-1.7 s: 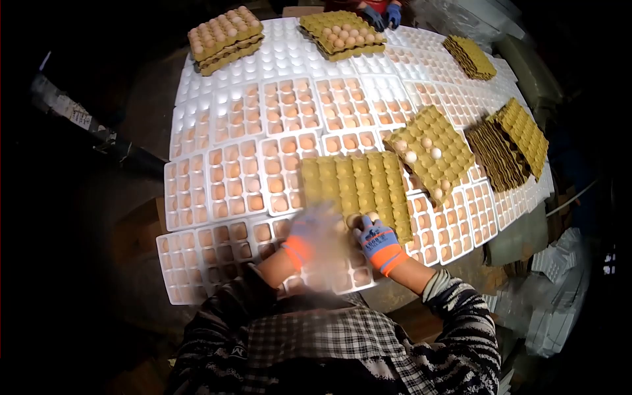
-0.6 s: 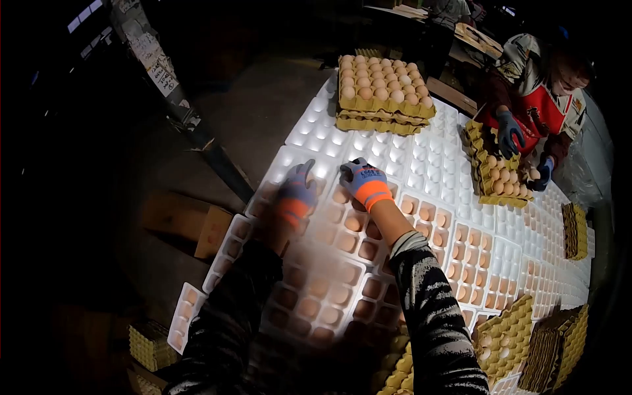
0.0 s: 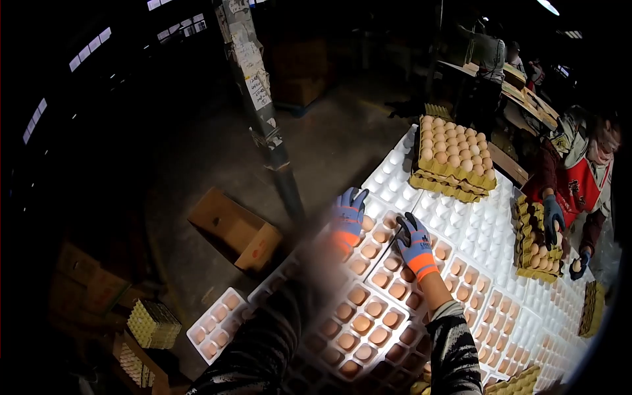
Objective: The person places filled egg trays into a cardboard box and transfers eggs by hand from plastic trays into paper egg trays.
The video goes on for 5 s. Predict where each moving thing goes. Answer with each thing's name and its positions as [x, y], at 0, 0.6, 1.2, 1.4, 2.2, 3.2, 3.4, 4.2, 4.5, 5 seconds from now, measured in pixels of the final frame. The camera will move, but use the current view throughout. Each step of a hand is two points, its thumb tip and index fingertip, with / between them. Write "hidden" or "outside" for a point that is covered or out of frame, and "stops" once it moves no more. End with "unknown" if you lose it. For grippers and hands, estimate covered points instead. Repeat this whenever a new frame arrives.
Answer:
yellow paper egg tray: [423, 383] [423, 383] [423, 383] [423, 383] [423, 383] [423, 383] [423, 383] [423, 383] outside outside
handful of brown eggs: hidden hidden outside outside outside [364, 199] [355, 205] hidden hidden hidden
left hand: [361, 208]/[365, 193] [368, 235]/[371, 216] outside outside outside [340, 282]/[343, 260] [340, 281]/[344, 260] [337, 274]/[345, 256] [344, 273]/[351, 255] outside/[392, 394]
right hand: [398, 240]/[399, 218] outside outside outside outside [364, 204]/[365, 192] [355, 200]/[359, 190] outside outside outside

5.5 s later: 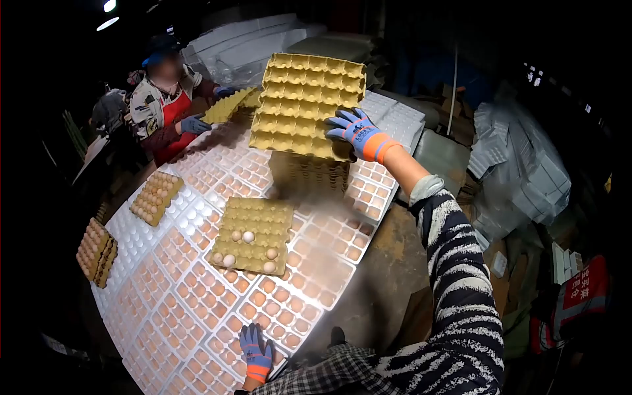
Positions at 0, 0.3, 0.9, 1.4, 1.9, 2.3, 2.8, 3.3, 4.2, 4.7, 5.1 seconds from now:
yellow paper egg tray: [308, 107] [314, 126] [311, 134] stops
yellow paper egg tray: hidden hidden [450, 344] [450, 344] [425, 348] [429, 346] [433, 347] [472, 306] [179, 325] stops
handful of brown eggs: hidden hidden hidden hidden hidden hidden hidden hidden hidden [202, 322] [190, 309]
handful of brown eggs: hidden hidden hidden hidden hidden hidden hidden hidden hidden [183, 334] [181, 321]
left hand: [270, 345]/[256, 328] [278, 341]/[266, 326] [274, 337]/[265, 324] [436, 332]/[442, 317] [407, 357]/[409, 362] [421, 339]/[412, 334] [423, 341]/[416, 338] [457, 316]/[446, 302] [151, 341]/[151, 337] [191, 334]/[182, 326] [185, 324]/[177, 315]
right hand: [352, 152]/[327, 136] [347, 142]/[329, 133] [351, 246]/[354, 230] [477, 339]/[476, 336] [453, 343]/[449, 347] [448, 347]/[445, 351] [448, 355]/[446, 357] [503, 296]/[507, 288] [187, 300]/[189, 293] [208, 327]/[198, 317] [194, 314]/[185, 302]

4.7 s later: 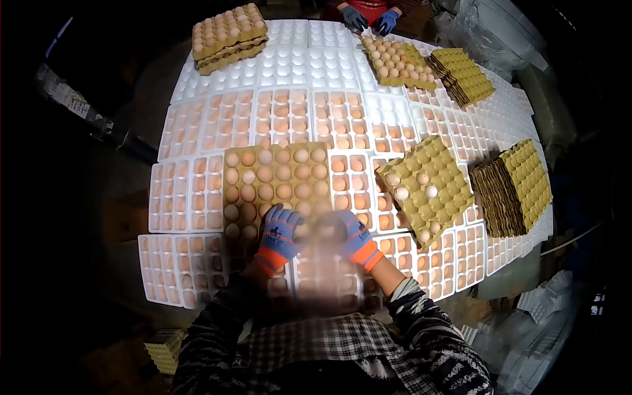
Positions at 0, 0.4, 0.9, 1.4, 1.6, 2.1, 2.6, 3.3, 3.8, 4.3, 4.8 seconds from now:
handful of brown eggs: [324, 227] [326, 206] [325, 180] [401, 116] [407, 121] hidden hidden hidden hidden hidden hidden
handful of brown eggs: [296, 227] [302, 207] [305, 179] [381, 114] [374, 106] [390, 102] hidden hidden hidden hidden hidden
handful of brown eggs: hidden hidden hidden hidden hidden hidden hidden [321, 135] [381, 107] [417, 109] hidden
handful of brown eggs: hidden hidden hidden hidden hidden hidden hidden [276, 148] [268, 147] [264, 147] [318, 77]
left hand: [306, 235]/[305, 220] [304, 215]/[303, 197] [307, 195]/[308, 173] [382, 117]/[383, 105] [378, 107]/[376, 97] [391, 98]/[397, 93] [304, 178]/[303, 167] [280, 154]/[276, 142] [271, 163]/[270, 144] [264, 160]/[265, 146] [319, 80]/[316, 71]
right hand: [325, 238]/[325, 220] [327, 216]/[326, 193] [328, 188]/[328, 176] [402, 117]/[402, 106] [407, 123]/[405, 112] [412, 112]/[411, 100] [316, 182]/[312, 165] [317, 146]/[311, 127] [377, 114]/[385, 103] [414, 111]/[416, 106] [343, 77]/[342, 71]

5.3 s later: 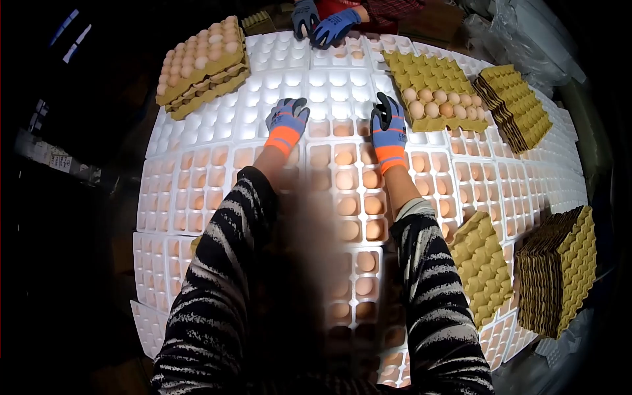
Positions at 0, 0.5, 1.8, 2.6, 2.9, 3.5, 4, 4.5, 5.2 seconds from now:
handful of brown eggs: hidden hidden hidden [206, 263] [227, 254] [265, 128] [276, 103] hidden hidden
handful of brown eggs: hidden hidden hidden [197, 282] [182, 268] [182, 231] [186, 192] [250, 114] hidden
left hand: [304, 110]/[305, 99] [207, 285]/[213, 267] [412, 330]/[427, 308] [205, 274]/[188, 258] [190, 270]/[184, 247] [197, 298]/[194, 281] [195, 214]/[193, 189] [241, 118]/[255, 109] [173, 270]/[170, 249]
right hand: [374, 112]/[378, 95] [258, 276]/[245, 265] [231, 306]/[222, 288] [213, 265]/[198, 255] [226, 265]/[224, 241] [267, 138]/[271, 117] [268, 97]/[270, 90] [281, 107]/[282, 90] [239, 159]/[230, 134]

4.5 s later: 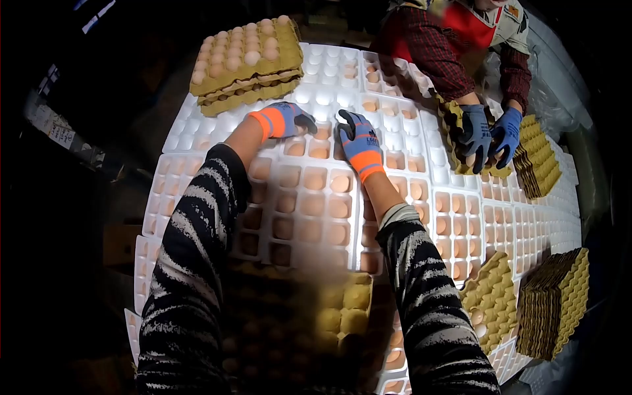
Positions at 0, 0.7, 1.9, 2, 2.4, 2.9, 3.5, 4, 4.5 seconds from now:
handful of brown eggs: hidden hidden [298, 374] [295, 348] [360, 284] [416, 132] hidden hidden hidden
handful of brown eggs: hidden hidden [210, 355] [208, 362] [209, 363] [366, 154] [374, 111] hidden hidden
left hand: [296, 132]/[310, 124] [205, 299]/[205, 276] [224, 370]/[214, 349] [221, 379]/[217, 364] [215, 373]/[208, 355] [372, 171]/[371, 140] [381, 113]/[375, 93] [251, 137]/[251, 122] [255, 363]/[269, 340]
right hand: [340, 128]/[343, 111] [307, 182]/[301, 151] [298, 381]/[273, 371] [299, 358]/[285, 349] [357, 306]/[353, 269] [416, 134]/[413, 124] [411, 121]/[408, 111] [375, 146]/[366, 126] [297, 369]/[292, 349]

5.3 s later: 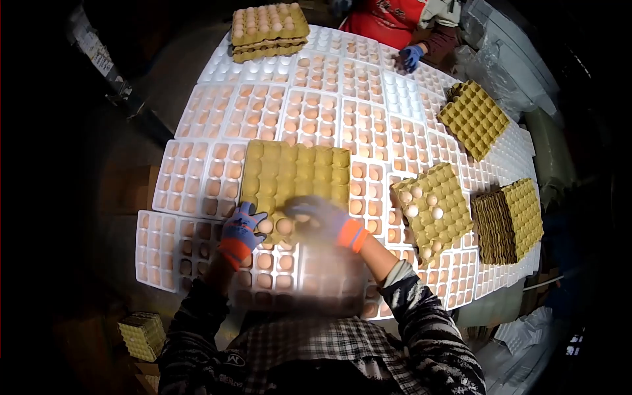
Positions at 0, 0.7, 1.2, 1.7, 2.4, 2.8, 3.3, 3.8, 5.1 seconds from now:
yellow paper egg tray: [295, 191] [295, 191] [295, 191] [295, 191] [291, 190] [409, 213] [543, 219] [507, 207] [323, 111]
tall stack of empty paper egg trays: [507, 221] [507, 221] [507, 221] [507, 221] [507, 221] [507, 221] [507, 219] [508, 217] [335, 144]
handful of brown eggs: [301, 219] [411, 114] [419, 112] [410, 104] hidden hidden hidden hidden hidden
handful of brown eggs: [264, 226] [382, 117] [403, 100] [409, 97] hidden hidden hidden hidden hidden
left hand: [262, 237]/[262, 216] [376, 128]/[378, 111] [403, 104]/[402, 97] [383, 109]/[390, 96] [231, 197]/[226, 181] [351, 248]/[347, 220] [525, 253]/[522, 231] [492, 178]/[490, 182] [245, 166]/[255, 154]
right hand: [304, 228]/[286, 211] [411, 121]/[413, 110] [418, 114]/[415, 109] [420, 98]/[418, 88] [334, 243]/[354, 219] [433, 298]/[450, 280] [546, 249]/[554, 250] [514, 251]/[515, 250] [417, 197]/[406, 182]

